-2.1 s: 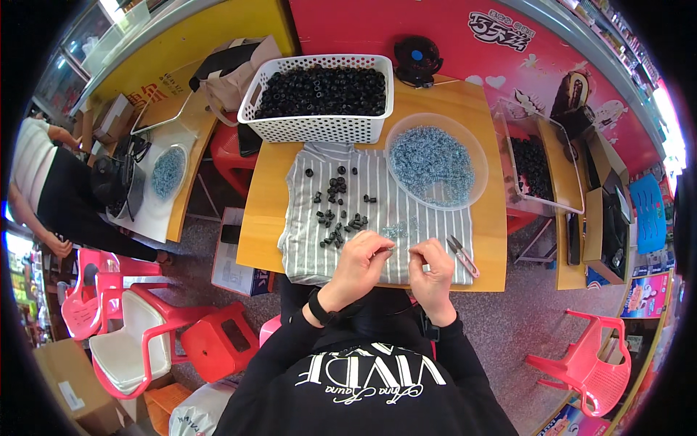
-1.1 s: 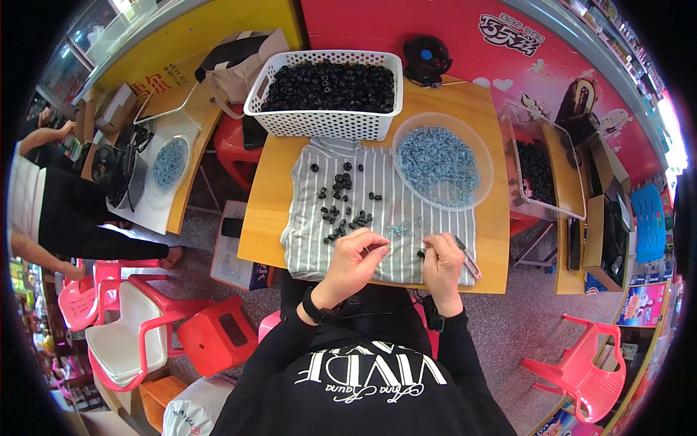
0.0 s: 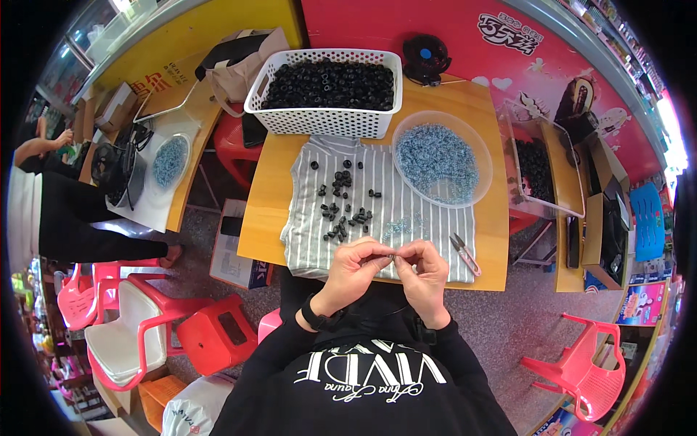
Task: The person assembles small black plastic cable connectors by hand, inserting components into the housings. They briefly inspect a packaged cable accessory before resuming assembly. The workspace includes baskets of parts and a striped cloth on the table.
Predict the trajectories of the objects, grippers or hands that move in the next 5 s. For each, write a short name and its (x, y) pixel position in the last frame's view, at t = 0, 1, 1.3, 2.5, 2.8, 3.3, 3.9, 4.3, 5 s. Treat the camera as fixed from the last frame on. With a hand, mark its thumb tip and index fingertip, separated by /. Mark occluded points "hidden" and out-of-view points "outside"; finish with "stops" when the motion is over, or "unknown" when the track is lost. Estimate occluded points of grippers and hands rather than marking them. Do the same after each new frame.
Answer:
left hand: (388, 261)/(393, 255) (397, 259)/(399, 256) (396, 255)/(397, 264) (398, 252)/(398, 266) (396, 252)/(394, 268) (396, 254)/(394, 254) (398, 248)/(389, 256) (362, 240)/(363, 233) (371, 249)/(372, 241)
right hand: (397, 257)/(403, 257) (405, 262)/(414, 264) (405, 263)/(412, 264) (401, 269)/(407, 268) (404, 267)/(408, 266) (404, 266)/(411, 268) (415, 264)/(420, 266) (402, 269)/(404, 266) (409, 267)/(408, 264)

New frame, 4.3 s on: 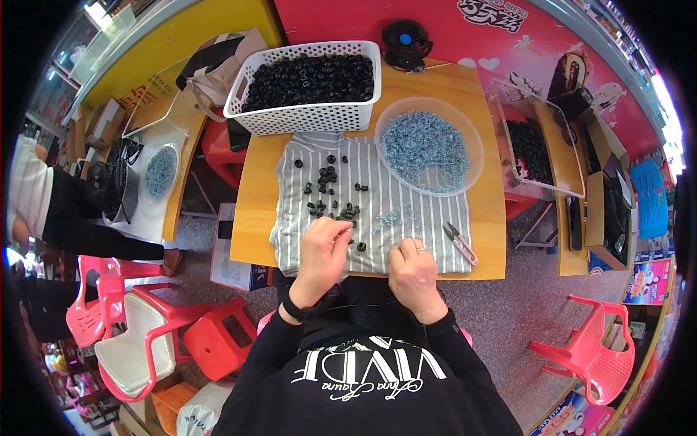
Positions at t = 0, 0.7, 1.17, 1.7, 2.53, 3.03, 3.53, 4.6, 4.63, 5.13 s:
round black connector housing: (362, 246) (362, 241) (364, 248) (363, 284) (365, 269) (378, 263) hidden hidden hidden (387, 254)
small black connector insert: (411, 242) (411, 242) (411, 242) (411, 242) (408, 243) hidden hidden hidden hidden (392, 253)
left hand: (352, 236)/(352, 228) (362, 244)/(362, 236) (360, 253)/(365, 238) (361, 285)/(368, 273) (359, 269)/(369, 258) (373, 263)/(380, 254) (387, 256)/(393, 249) (403, 256)/(404, 254) (403, 256)/(404, 254) (376, 251)/(385, 244)
right hand: (395, 262)/(397, 259) (403, 259)/(401, 257) (394, 258)/(396, 254) (370, 286)/(373, 283) (413, 248)/(415, 242) (401, 252)/(403, 251) (393, 254)/(401, 258) (399, 263)/(402, 261) (399, 263)/(402, 261) (392, 258)/(397, 253)

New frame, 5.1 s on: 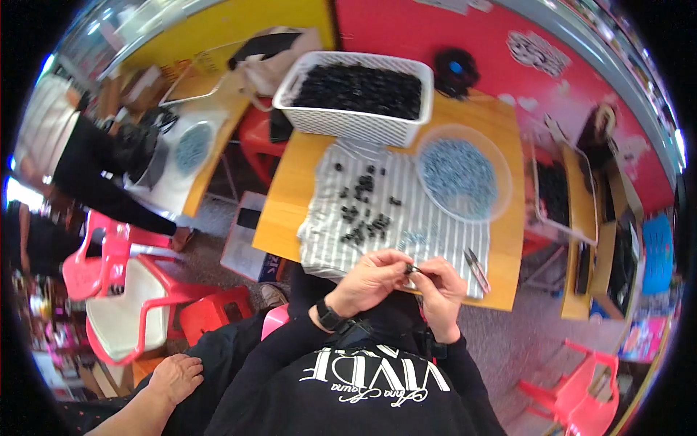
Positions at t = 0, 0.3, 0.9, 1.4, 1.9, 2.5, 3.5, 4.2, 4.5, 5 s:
round black connector housing: (409, 269) (406, 271) (407, 279) (414, 296) hidden hidden (478, 208) hidden hidden hidden
left hand: (399, 265)/(408, 260) (396, 266)/(405, 262) (402, 278)/(408, 272) (406, 294)/(426, 268) (412, 299)/(429, 278) (417, 297)/(434, 279) (159, 253)/(163, 245) (168, 253)/(171, 250) (172, 235)/(175, 231) (70, 310)/(77, 299)
right hand: (413, 274)/(419, 270) (410, 280)/(416, 274) (404, 288)/(415, 284) (402, 310)/(408, 290) (397, 312)/(406, 300) (406, 307)/(411, 299) (476, 218)/(475, 209) (505, 227)/(509, 222) (573, 197)/(578, 182) (571, 234)/(574, 230)

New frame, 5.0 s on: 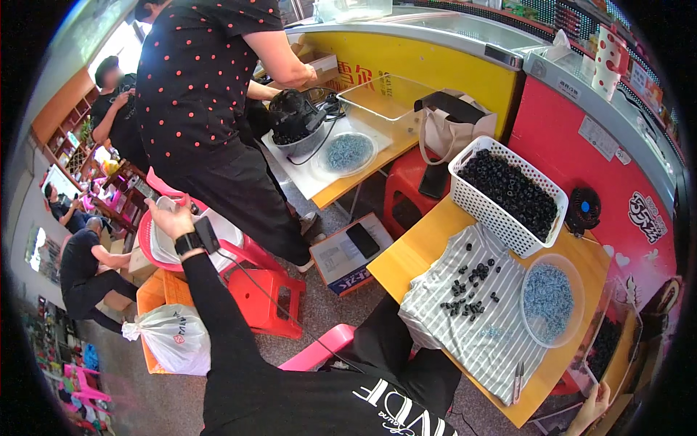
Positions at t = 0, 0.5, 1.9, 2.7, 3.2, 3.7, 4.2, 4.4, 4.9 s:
left hand: (147, 201)/(159, 198) (188, 202)/(188, 194) (450, 315)/(456, 308) (444, 282)/(449, 272) (457, 257)/(461, 251) (458, 272)/(466, 266) (268, 111)/(256, 111) (254, 120)/(250, 124) (260, 121)/(247, 129)
right hand: (599, 382)/(603, 378) (584, 391)/(587, 388) (462, 340)/(466, 342) (462, 344)/(468, 343) (462, 346)/(466, 347) (463, 351)/(465, 349) unknown

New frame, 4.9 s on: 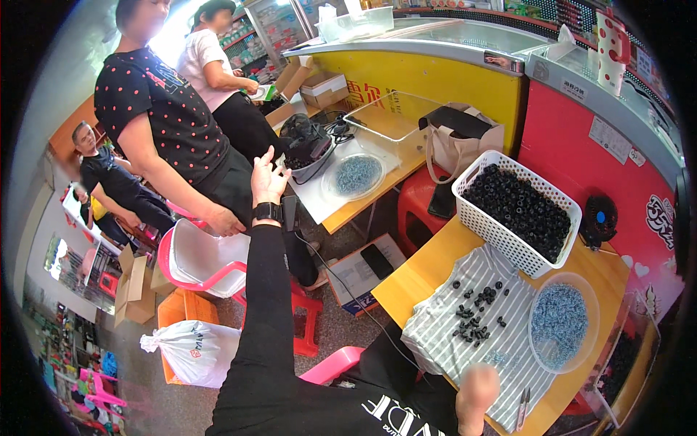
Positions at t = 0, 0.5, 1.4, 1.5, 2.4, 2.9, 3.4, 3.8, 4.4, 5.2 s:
green and clear packet with black cable: (264, 94) (264, 94) (368, 214) (384, 236) (476, 342) (472, 341) (478, 344) (479, 341) (485, 336) (472, 330)
left hand: (271, 147)/(262, 154) (263, 145)/(260, 158) (357, 235)/(363, 233) (367, 251)/(374, 247) (431, 343)/(444, 339) (432, 347)/(445, 339) (423, 340)/(434, 324) (425, 342)/(434, 325) (431, 345)/(439, 330) (416, 318)/(436, 320)
right hand: (470, 377)/(472, 377) (469, 377)/(472, 377) (483, 375)/(484, 376) (483, 374)/(484, 375) (457, 373)/(475, 354) (455, 373)/(472, 356) (461, 375)/(478, 358) stops

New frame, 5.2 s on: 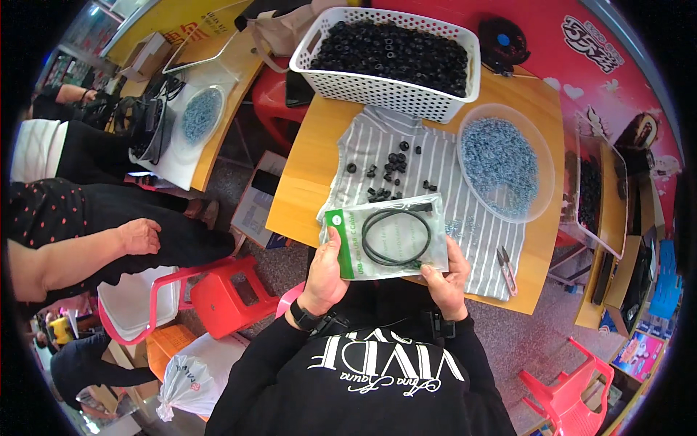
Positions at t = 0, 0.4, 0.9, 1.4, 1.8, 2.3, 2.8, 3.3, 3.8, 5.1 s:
green and clear packet with black cable: (387, 238) (400, 259) (375, 261) (387, 245) (389, 245) (390, 244) (388, 245) (388, 244) (386, 246) (450, 208)
left hand: (329, 229)/(355, 218) (340, 245)/(362, 227) (308, 217)/(364, 214) (336, 214)/(370, 202) (334, 212)/(371, 202) (332, 210)/(371, 201) (350, 224)/(372, 206) (364, 244)/(375, 215) (339, 218)/(369, 208) (399, 221)/(417, 214)
right hand: (422, 269)/(431, 233) (431, 289)/(438, 274) (426, 287)/(423, 276) (434, 283)/(431, 281) (434, 279)/(436, 284) (436, 278)/(438, 284) (435, 277)/(437, 281) (435, 275)/(435, 275) (432, 275)/(430, 270) (453, 260)/(453, 250)

